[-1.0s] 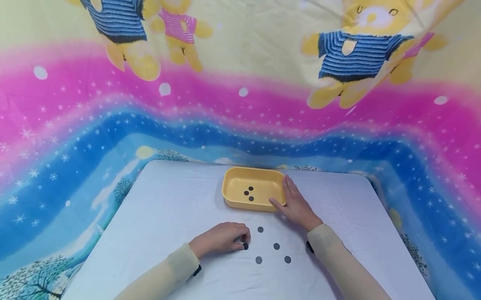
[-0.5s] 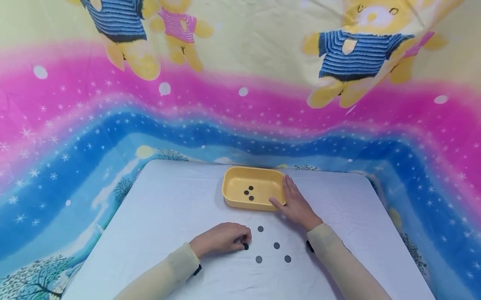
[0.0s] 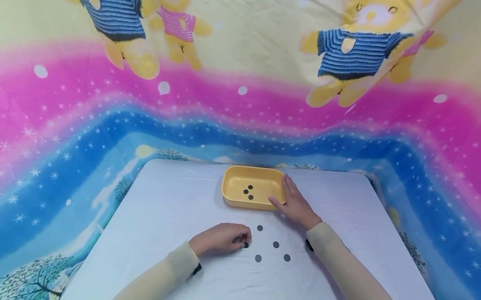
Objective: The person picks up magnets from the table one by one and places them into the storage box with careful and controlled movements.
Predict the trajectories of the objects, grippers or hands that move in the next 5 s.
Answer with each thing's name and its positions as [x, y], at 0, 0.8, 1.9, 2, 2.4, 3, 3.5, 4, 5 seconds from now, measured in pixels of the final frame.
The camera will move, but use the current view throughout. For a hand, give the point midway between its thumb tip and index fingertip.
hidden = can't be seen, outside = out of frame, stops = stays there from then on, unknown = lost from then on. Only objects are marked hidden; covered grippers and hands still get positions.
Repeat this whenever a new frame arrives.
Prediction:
round dark magnet: [247, 245] [249, 221] [252, 190] [252, 189] [255, 185] [256, 185] [259, 186] stops
left hand: [248, 245] [250, 220] [254, 190] [254, 189] [257, 186] [259, 185] stops

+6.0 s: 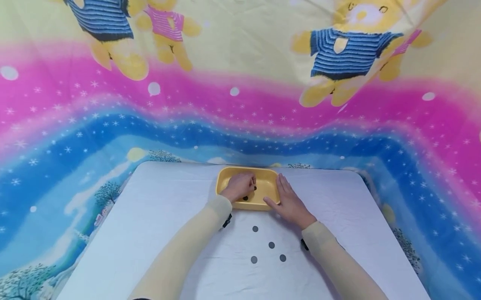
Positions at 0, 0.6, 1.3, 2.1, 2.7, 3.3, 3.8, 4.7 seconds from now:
left hand: [256, 185] [251, 187] [246, 194] [248, 213] [256, 240] [258, 257] [257, 260] [257, 262]

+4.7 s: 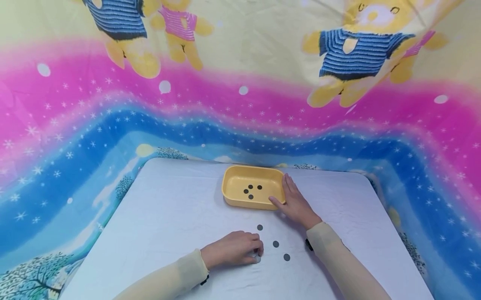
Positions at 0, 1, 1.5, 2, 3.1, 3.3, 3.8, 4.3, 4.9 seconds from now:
round dark magnet: [258, 258] [258, 255] [258, 236] [256, 214] [263, 191] stops
left hand: [261, 261] [261, 255] [260, 236] [258, 213] [265, 191] stops

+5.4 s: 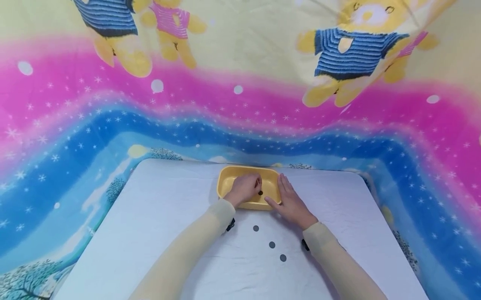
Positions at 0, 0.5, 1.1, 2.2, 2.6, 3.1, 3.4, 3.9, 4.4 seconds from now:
left hand: [262, 185] [250, 182] [231, 184] stops
right hand: [276, 187] [275, 187] [275, 187] [272, 194] [267, 217] [257, 229] stops

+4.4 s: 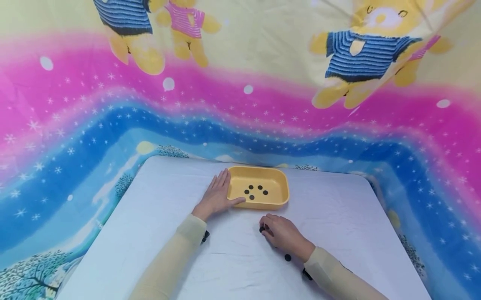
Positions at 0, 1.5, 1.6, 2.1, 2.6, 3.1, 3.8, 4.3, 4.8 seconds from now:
round dark magnet: [262, 229] [268, 199] [267, 197] [265, 194] [263, 194] [261, 195] stops
right hand: [263, 232] [272, 201] [272, 199] [269, 195] [266, 195] [264, 195] [263, 196] [264, 196] [263, 192]

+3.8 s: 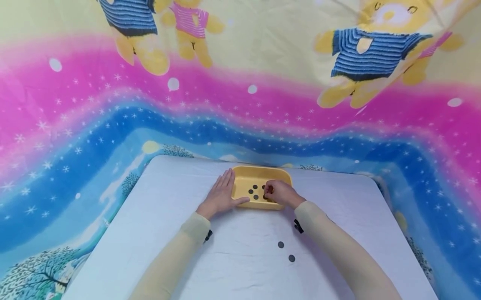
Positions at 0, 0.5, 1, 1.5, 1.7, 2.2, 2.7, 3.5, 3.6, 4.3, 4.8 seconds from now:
right hand: [267, 196] [268, 196] [267, 192] [271, 188] [274, 192] [280, 207] [279, 235] [281, 246] stops

